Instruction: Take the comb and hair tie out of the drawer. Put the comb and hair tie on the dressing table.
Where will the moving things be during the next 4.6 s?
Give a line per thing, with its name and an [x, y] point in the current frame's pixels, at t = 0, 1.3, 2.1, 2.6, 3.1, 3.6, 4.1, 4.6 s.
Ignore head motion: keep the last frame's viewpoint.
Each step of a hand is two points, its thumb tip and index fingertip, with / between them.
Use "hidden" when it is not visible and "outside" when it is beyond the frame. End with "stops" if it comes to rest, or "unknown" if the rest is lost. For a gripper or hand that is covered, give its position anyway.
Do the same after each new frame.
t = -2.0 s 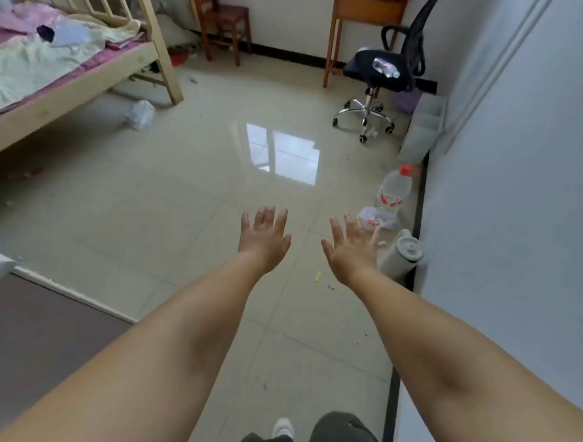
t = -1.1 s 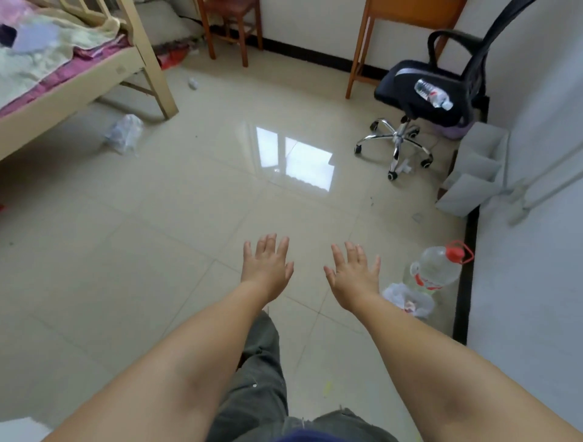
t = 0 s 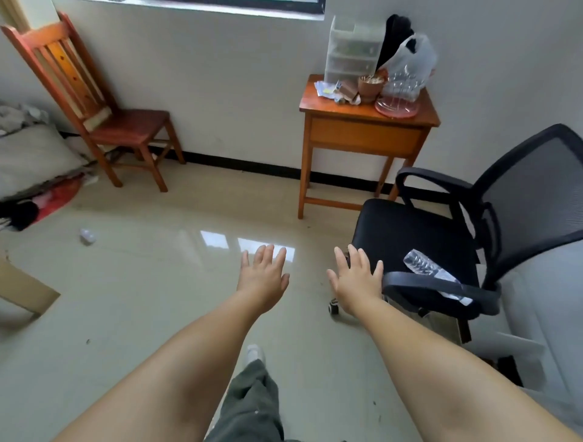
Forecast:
teal wide-tooth comb: hidden hidden [350, 49] [349, 52] [350, 65] [355, 56] [323, 43] [205, 112]
beige scrunchie hair tie: hidden hidden [337, 56] [342, 60] [342, 69] [341, 51] [304, 46] [181, 137]
translucent plastic drawer: [353, 49] [354, 29] [351, 48] [354, 63] [354, 63] [354, 63] [354, 63] hidden
left hand: [285, 270]/[280, 245] [336, 31]/[337, 34] [332, 35]/[335, 33] [339, 55]/[338, 56] [333, 64]/[338, 61] [337, 49]/[336, 48] [299, 47]/[301, 42] [179, 134]/[175, 134]
right hand: [332, 268]/[339, 246] [353, 55]/[350, 55] [349, 68]/[347, 64] [353, 53]/[359, 50] [353, 68]/[357, 64] [357, 58]/[360, 58] [327, 45]/[327, 51] [208, 113]/[217, 116]

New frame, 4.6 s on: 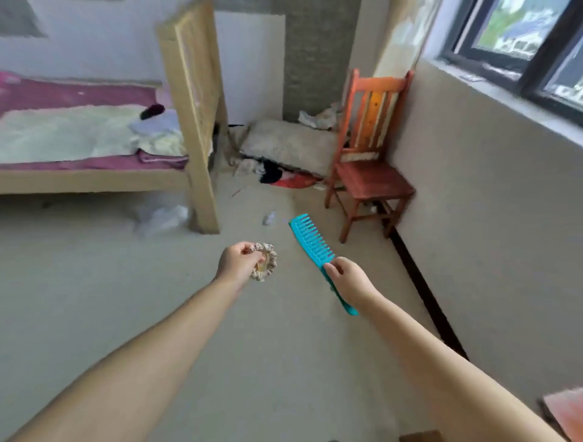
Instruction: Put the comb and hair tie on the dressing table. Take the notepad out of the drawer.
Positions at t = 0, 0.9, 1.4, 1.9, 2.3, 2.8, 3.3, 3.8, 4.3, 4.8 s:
teal wide-tooth comb: [322, 262] outside outside outside outside outside outside outside outside hidden
beige scrunchie hair tie: [262, 261] outside outside outside outside outside outside outside outside hidden
left hand: [261, 258]/[261, 252] outside outside outside outside outside outside outside outside outside
right hand: [325, 266]/[328, 280] outside outside outside outside outside outside outside outside outside

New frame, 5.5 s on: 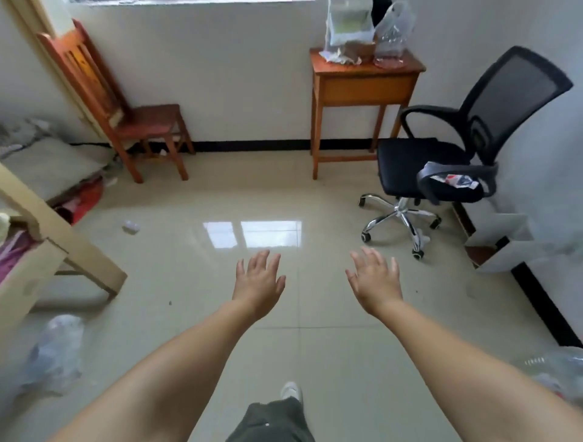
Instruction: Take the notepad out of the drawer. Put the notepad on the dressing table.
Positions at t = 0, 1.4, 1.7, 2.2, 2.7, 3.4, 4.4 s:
green cartoon notepad: [351, 22] [351, 22] [350, 28] [350, 25] [362, 7] [356, 28] [284, 84]
left hand: [281, 273]/[275, 250] [338, 40]/[336, 31] [341, 38]/[335, 28] [342, 33]/[337, 25] [343, 27]/[336, 26] [334, 16]/[329, 22] [289, 87]/[287, 81]
right hand: [349, 268]/[353, 251] [366, 33]/[368, 32] [361, 23]/[364, 22] [358, 11]/[360, 16] outside [353, 16]/[355, 22] [287, 66]/[284, 71]

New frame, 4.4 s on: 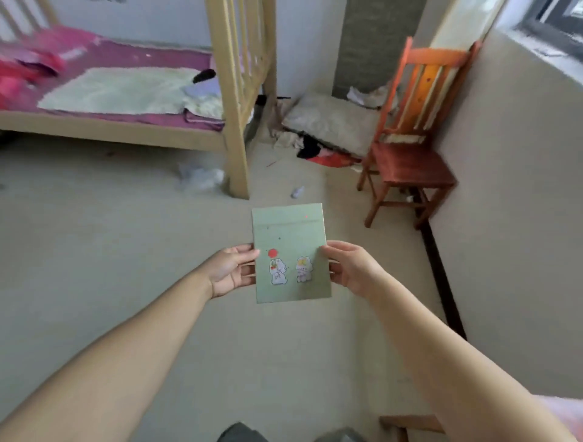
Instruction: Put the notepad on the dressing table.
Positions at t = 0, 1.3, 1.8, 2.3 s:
green cartoon notepad: [291, 253] outside outside outside
left hand: [258, 255]/[266, 249] outside outside outside
right hand: [319, 250]/[312, 247] outside outside outside

